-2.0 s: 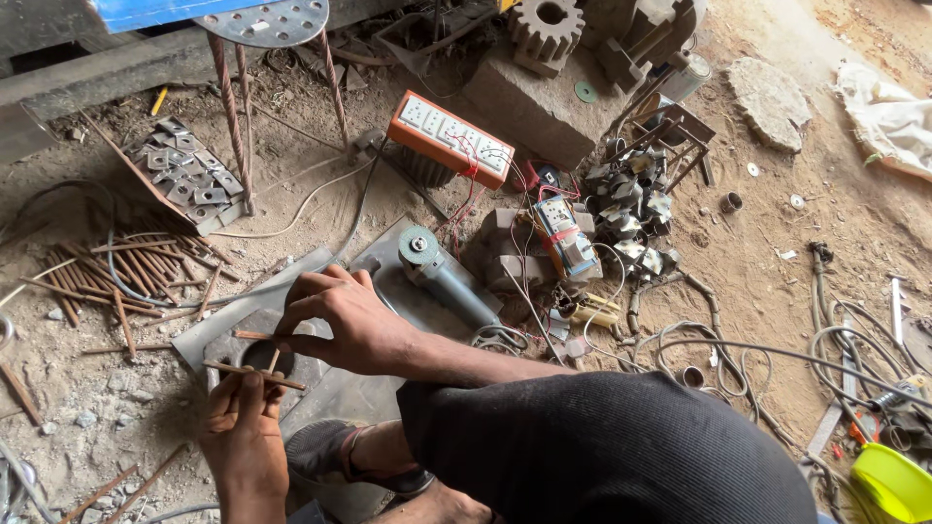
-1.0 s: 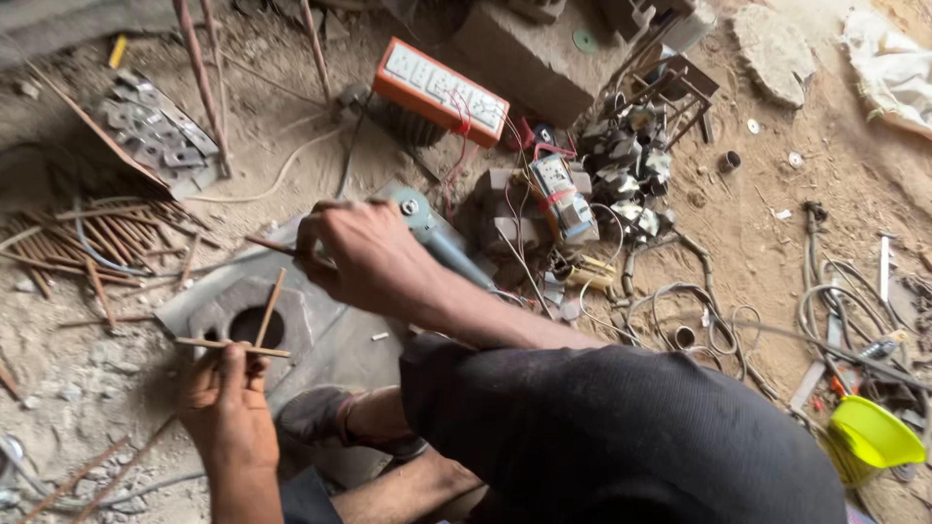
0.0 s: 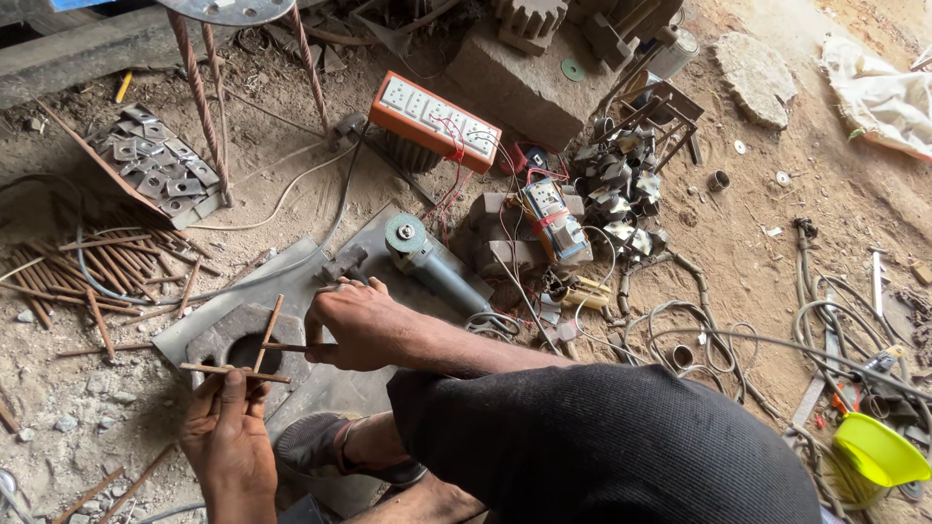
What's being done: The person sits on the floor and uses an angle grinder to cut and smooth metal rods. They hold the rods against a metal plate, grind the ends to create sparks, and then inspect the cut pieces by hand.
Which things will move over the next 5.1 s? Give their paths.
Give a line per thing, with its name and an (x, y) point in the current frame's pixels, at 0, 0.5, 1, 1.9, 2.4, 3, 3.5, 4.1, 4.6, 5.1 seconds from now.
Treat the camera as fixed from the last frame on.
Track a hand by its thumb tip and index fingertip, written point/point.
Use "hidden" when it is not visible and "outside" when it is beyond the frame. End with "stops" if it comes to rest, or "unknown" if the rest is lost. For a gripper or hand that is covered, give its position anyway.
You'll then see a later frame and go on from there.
T-shaped rusty metal rod piece: (255, 373) (254, 372) (254, 374) (255, 377) (266, 394) (269, 373) (253, 374) (240, 375) stops
short rusty metal rod: (293, 348) (295, 348) (290, 347) (295, 336) (480, 115) (327, 324) (332, 276) (331, 278) (332, 281) (324, 294)
left hand: (232, 377)/(232, 372) (231, 378)/(231, 373) (233, 379)/(231, 374) (234, 381)/(228, 376) (241, 400)/(234, 392) (288, 348)/(283, 342) unknown
right hand: (312, 364)/(317, 350) (316, 359)/(318, 351) (315, 359)/(317, 349) (314, 348)/(320, 335) (503, 167)/(494, 147) (367, 347)/(372, 331) (352, 295)/(359, 294) (348, 297)/(355, 294) (348, 298)/(356, 295) (341, 311)/(347, 304)

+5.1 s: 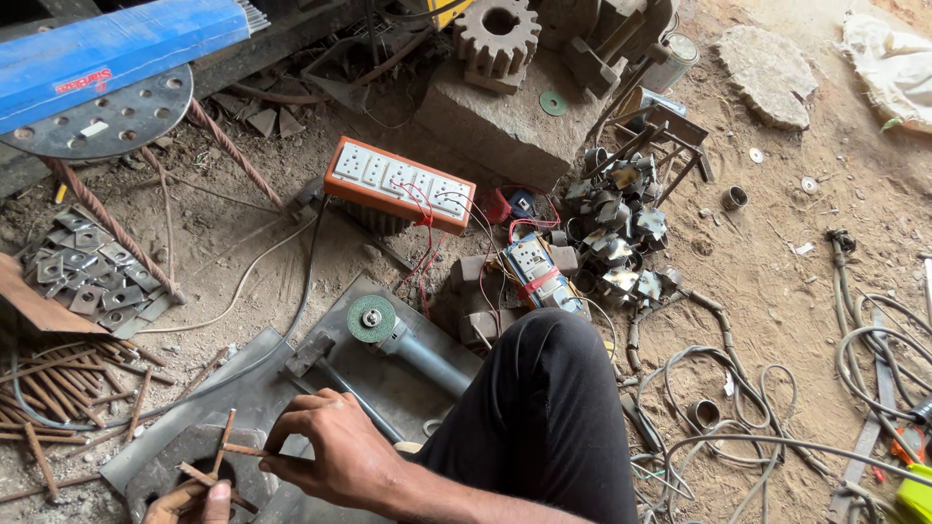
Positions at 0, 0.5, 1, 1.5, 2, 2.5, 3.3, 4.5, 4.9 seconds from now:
short rusty metal rod: (248, 451) (244, 445) (239, 447) (244, 449) (244, 449) (237, 452) (255, 434) (259, 416) (264, 403)
left hand: (227, 480)/(226, 477) (220, 478)/(214, 483) (224, 481)/(218, 489) (229, 476)/(224, 481) (224, 479)/(218, 483) (216, 484)/(208, 488) (221, 487)/(213, 491) (228, 480)/(225, 481) (227, 480)/(225, 482)
right hand: (266, 471)/(276, 455) (262, 462)/(273, 451) (260, 467)/(273, 453) (260, 472)/(272, 452) (264, 470)/(275, 452) (260, 473)/(275, 457) (259, 459)/(278, 430) (267, 442)/(278, 426) (268, 434)/(283, 422)

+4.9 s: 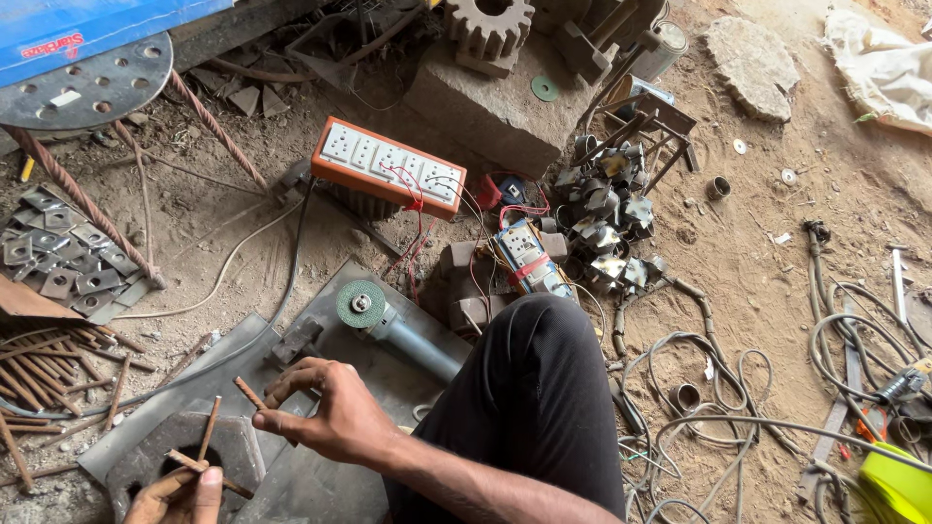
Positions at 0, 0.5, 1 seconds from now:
short rusty metal rod: (252, 396) (245, 406) (246, 416)

